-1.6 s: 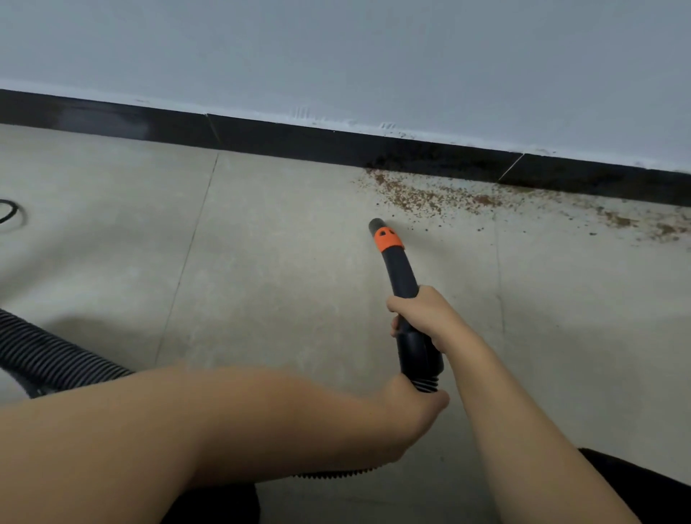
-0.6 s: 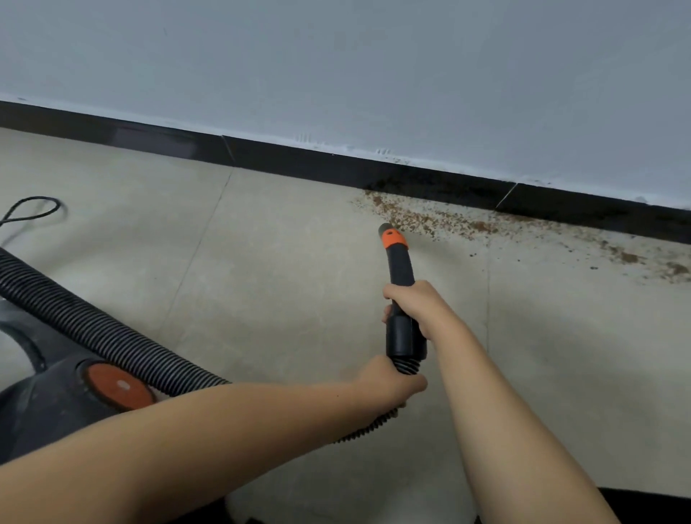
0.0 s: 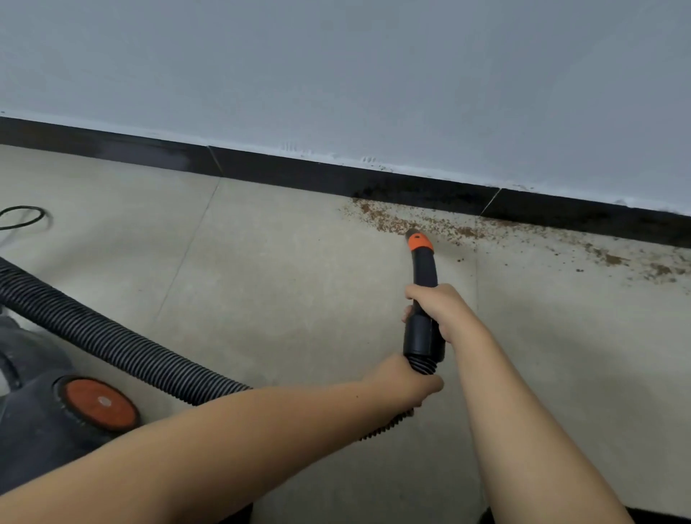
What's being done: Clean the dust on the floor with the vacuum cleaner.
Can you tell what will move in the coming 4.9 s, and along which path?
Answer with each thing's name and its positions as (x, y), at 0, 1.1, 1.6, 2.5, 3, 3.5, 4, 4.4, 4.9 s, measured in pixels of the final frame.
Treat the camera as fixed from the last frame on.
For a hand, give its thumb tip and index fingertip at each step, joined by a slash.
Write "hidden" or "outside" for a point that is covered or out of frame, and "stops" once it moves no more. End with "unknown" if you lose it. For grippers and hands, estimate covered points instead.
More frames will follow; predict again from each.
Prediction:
black vacuum hose with orange-collared nozzle: (424, 297) (438, 286) (365, 260) (387, 306) (496, 333) (465, 306) (470, 287) (442, 278) (427, 270)
left hand: (435, 384)/(428, 378) (450, 371)/(442, 366) (397, 328)/(390, 326) (415, 393)/(411, 386) (489, 431)/(481, 422) (472, 396)/(465, 390) (483, 371)/(475, 366) (458, 360)/(450, 355) (443, 349)/(437, 344)
right hand: (406, 298)/(410, 297) (419, 289)/(421, 288) (348, 263)/(353, 262) (372, 311)/(375, 307) (471, 332)/(474, 333) (443, 307)/(447, 307) (449, 288)/(453, 289) (423, 281)/(427, 280) (409, 273)/(413, 272)

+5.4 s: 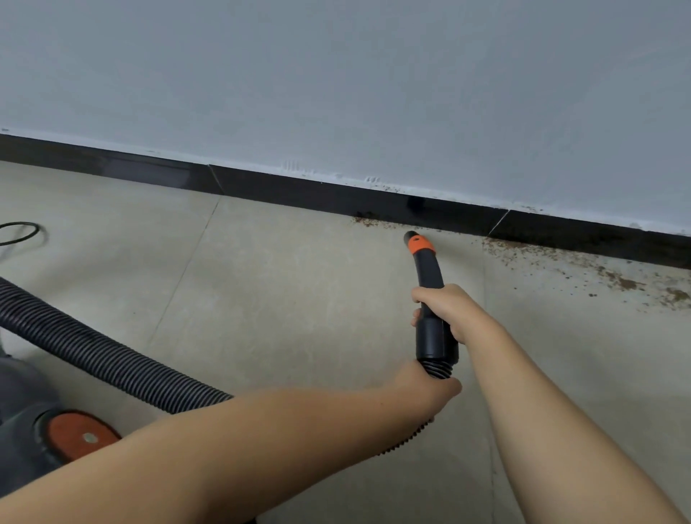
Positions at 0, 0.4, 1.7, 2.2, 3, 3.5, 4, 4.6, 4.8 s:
black vacuum hose with orange-collared nozzle: (432, 299) (450, 291) (372, 291) (479, 333) (556, 410) (596, 427) outside (604, 402) (610, 383)
left hand: (453, 388)/(445, 380) (451, 373)/(445, 368) unknown
right hand: (413, 301)/(418, 300) (430, 291)/(435, 290) (354, 296)/(358, 291) (458, 332)/(463, 332) (523, 401)/(528, 404) (570, 423)/(571, 421) (672, 454)/(673, 456) (582, 402)/(578, 395) (585, 382)/(583, 378)

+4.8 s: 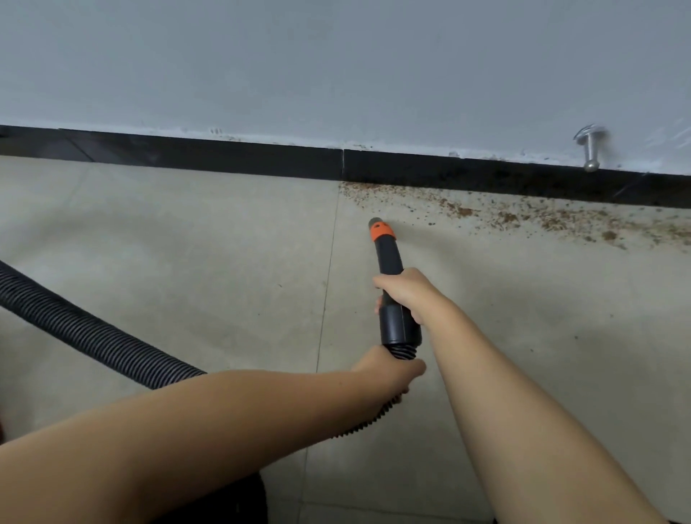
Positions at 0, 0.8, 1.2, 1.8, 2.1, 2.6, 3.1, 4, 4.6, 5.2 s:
black vacuum hose with orange-collared nozzle: (393, 284) (387, 275) (422, 270) (432, 319) (463, 281) (374, 260) (434, 261) (354, 237) (438, 239) (360, 231)
left hand: (419, 368)/(412, 358) (414, 356)/(408, 352) (433, 351)/(425, 348) (448, 417)/(443, 410) (451, 358)/(443, 354) (381, 336)/(371, 332) (426, 335)/(415, 331) (372, 308)/(362, 304) (434, 310)/(425, 304) (375, 302)/(367, 298)
right hand: (376, 286)/(382, 285) (371, 277)/(377, 276) (403, 270)/(409, 269) (414, 319)/(416, 320) (444, 275)/(452, 278) (355, 254)/(363, 253) (415, 255)/(421, 256) (337, 236)/(345, 234) (419, 237)/(424, 240) (344, 230)/(352, 230)

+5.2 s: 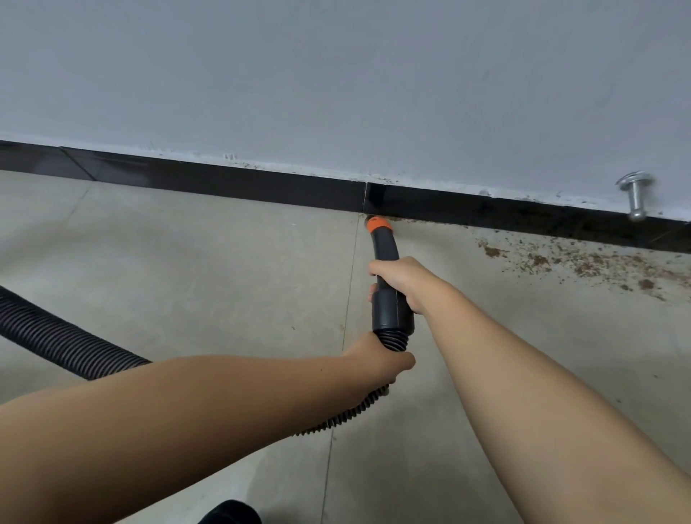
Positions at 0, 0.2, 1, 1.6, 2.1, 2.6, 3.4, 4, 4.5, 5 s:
black vacuum hose with orange-collared nozzle: (389, 278) (399, 281) (468, 282) (430, 278) (389, 276) (387, 291) (585, 377) (572, 370) (646, 379) (639, 362)
left hand: (406, 361)/(397, 357) (416, 368)/(406, 361) (467, 362)/(458, 356) (435, 360)/(425, 352) (399, 359)/(389, 349) (412, 380)/(403, 368) (580, 484)/(569, 470) (607, 480)/(598, 471) (665, 487)/(647, 476) (664, 466)/(644, 454)
right hand: (370, 275)/(377, 274) (382, 280)/(388, 278) (445, 277)/(449, 279) (409, 274)/(414, 276) (368, 273)/(375, 273) (368, 290)/(374, 289) (551, 363)/(558, 367) (541, 362)/(548, 360) (608, 362)/(608, 362) (603, 350)/(603, 347)

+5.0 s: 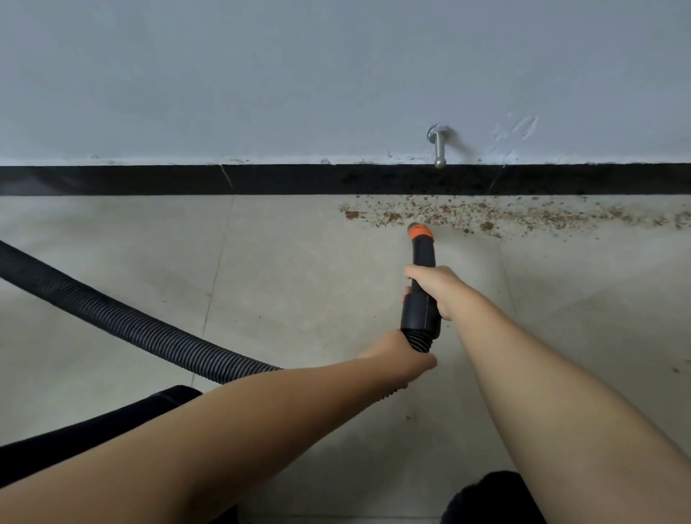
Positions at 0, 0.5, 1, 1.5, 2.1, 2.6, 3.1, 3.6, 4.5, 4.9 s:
black vacuum hose with orange-collared nozzle: (422, 283) (373, 281) (451, 284) (414, 269) (370, 263) (465, 273) (431, 261) (416, 263) (379, 255) (381, 247)
left hand: (427, 361)/(419, 355) (392, 357)/(387, 349) (442, 361)/(438, 355) (424, 346)/(418, 339) (385, 336)/(379, 330) (459, 348)/(453, 343) (444, 334)/(439, 329) (426, 334)/(421, 328) (404, 323)/(399, 315) (396, 314)/(392, 310)
right hand: (402, 279)/(409, 278) (356, 281)/(362, 279) (433, 280)/(438, 282) (396, 268)/(403, 268) (354, 264)/(360, 262) (444, 269)/(449, 272) (413, 260)/(419, 261) (399, 260)/(404, 260) (362, 256)/(367, 253) (365, 246)/(371, 243)

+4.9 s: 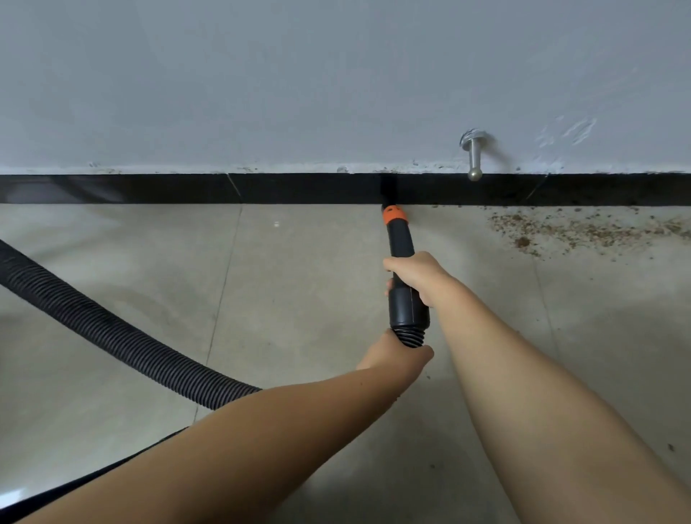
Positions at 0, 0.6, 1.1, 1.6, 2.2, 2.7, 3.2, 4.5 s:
black vacuum hose with orange-collared nozzle: (405, 272) (468, 266) (473, 295) (576, 344) (585, 339) (583, 320) (599, 331) outside
left hand: (422, 353)/(417, 346) (473, 345)/(463, 338) (504, 387)/(494, 379) (596, 450)/(583, 445) (606, 442)/(602, 455) unknown
right hand: (386, 270)/(393, 266) (445, 261)/(451, 261) (452, 293)/(457, 289) (542, 333)/(548, 332) (547, 328)/(553, 328) (556, 314)/(561, 317) (567, 324)/(573, 323) (659, 314)/(661, 312)

